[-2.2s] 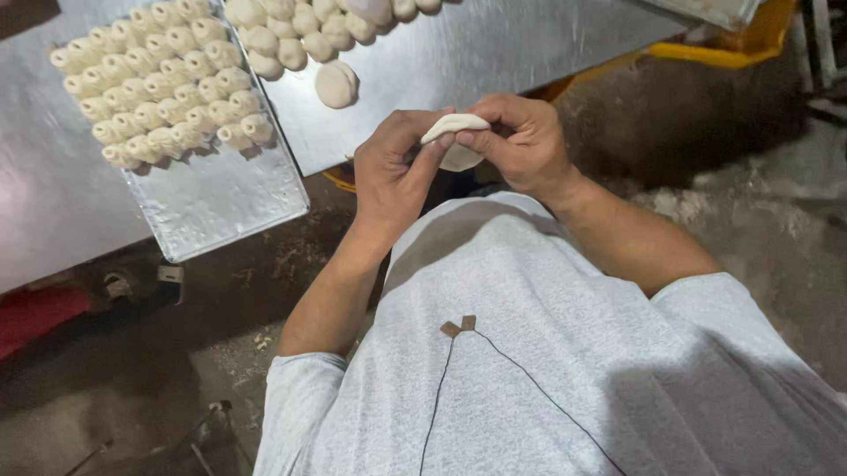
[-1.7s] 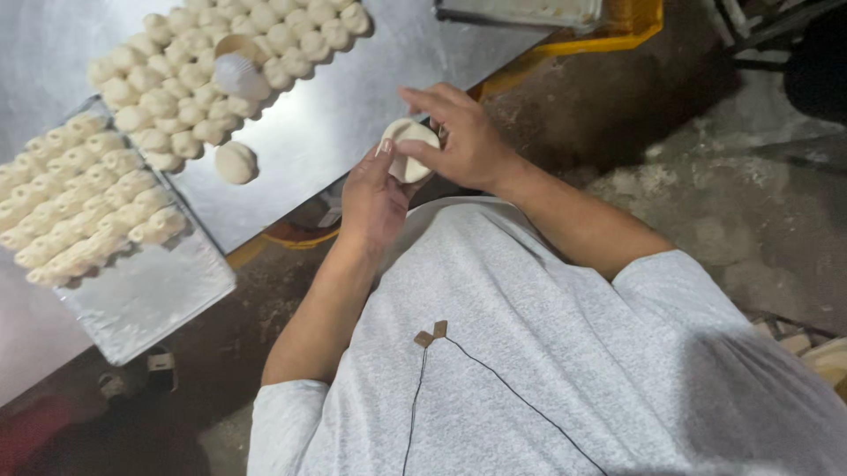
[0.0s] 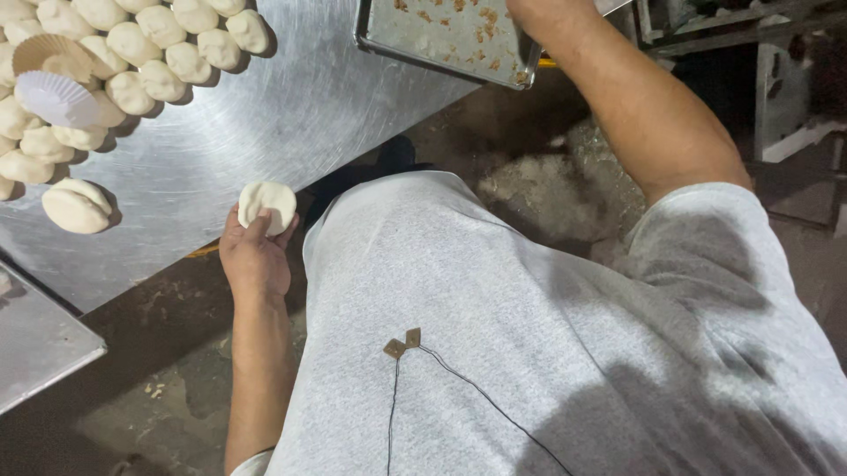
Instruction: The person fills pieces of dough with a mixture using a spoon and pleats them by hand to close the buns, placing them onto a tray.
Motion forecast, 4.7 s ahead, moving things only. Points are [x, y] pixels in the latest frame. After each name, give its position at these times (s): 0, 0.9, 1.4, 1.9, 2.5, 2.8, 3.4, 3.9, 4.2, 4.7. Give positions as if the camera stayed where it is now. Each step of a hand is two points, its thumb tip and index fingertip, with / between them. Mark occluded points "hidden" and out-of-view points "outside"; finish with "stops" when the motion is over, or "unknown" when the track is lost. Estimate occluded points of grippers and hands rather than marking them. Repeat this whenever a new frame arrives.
dough piece for a bun: [266, 208] [238, 199] [238, 193] [294, 156] [494, 45] [542, 52] [541, 117] [528, 199] [429, 258] [301, 354]
metal spoon: hidden hidden hidden outside [660, 51] [751, 71] [679, 60] [531, 307] stops
left hand: [264, 209]/[257, 188] [233, 200]/[233, 185] [228, 191]/[228, 178] [284, 148]/[288, 140] [477, 19]/[493, 21] [570, 47]/[548, 30] [555, 122]/[538, 86] [528, 213]/[519, 164] [432, 267]/[417, 216] [307, 365]/[281, 334]

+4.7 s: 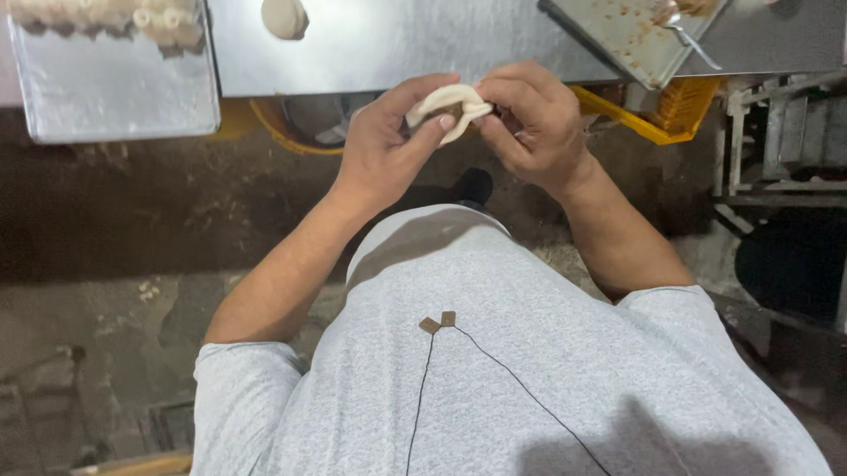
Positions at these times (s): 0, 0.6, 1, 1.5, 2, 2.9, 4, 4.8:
dough piece for a bun: [449, 110] [457, 59] [490, 25] [481, 11] [468, 21] [414, 50] [369, 39] [377, 50]
left hand: [448, 120]/[451, 79] [452, 68]/[434, 10] [472, 41]/outside [462, 31]/outside [448, 39]/outside [400, 56]/outside [343, 42]/[324, 21] [358, 40]/[340, 32]
right hand: [477, 113]/[479, 92] [483, 64]/[477, 38] [515, 35]/outside [508, 21]/outside [490, 22]/[482, 3] [433, 46]/[419, 27] [380, 38]/[377, 26] [390, 44]/[382, 31]

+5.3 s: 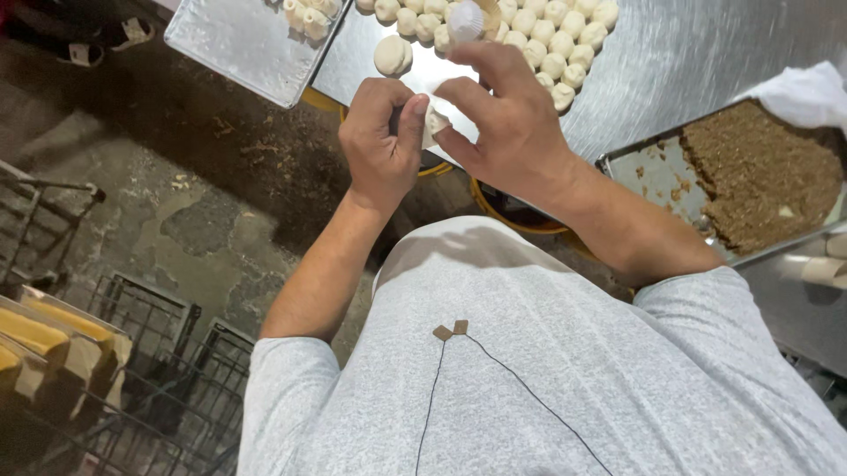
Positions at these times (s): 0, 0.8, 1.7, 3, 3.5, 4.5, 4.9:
dough piece for a bun: [426, 123] [344, 138] [292, 154] [361, 137] [314, 104] [544, 288] [564, 268]
white paper liner: [464, 21] [464, 21] [464, 21] [464, 21] [464, 21] [485, 82] [459, 59]
left hand: [418, 96]/[409, 101] [353, 133]/[338, 110] [282, 146]/[284, 123] [377, 193]/[338, 112] [322, 141]/[298, 82] [480, 86]/[500, 51] [461, 70]/[469, 43]
right hand: [445, 121]/[439, 98] [383, 135]/[369, 117] [333, 150]/[318, 131] [397, 144]/[397, 138] [354, 111]/[341, 84] [554, 296]/[562, 289] [577, 277]/[585, 267]

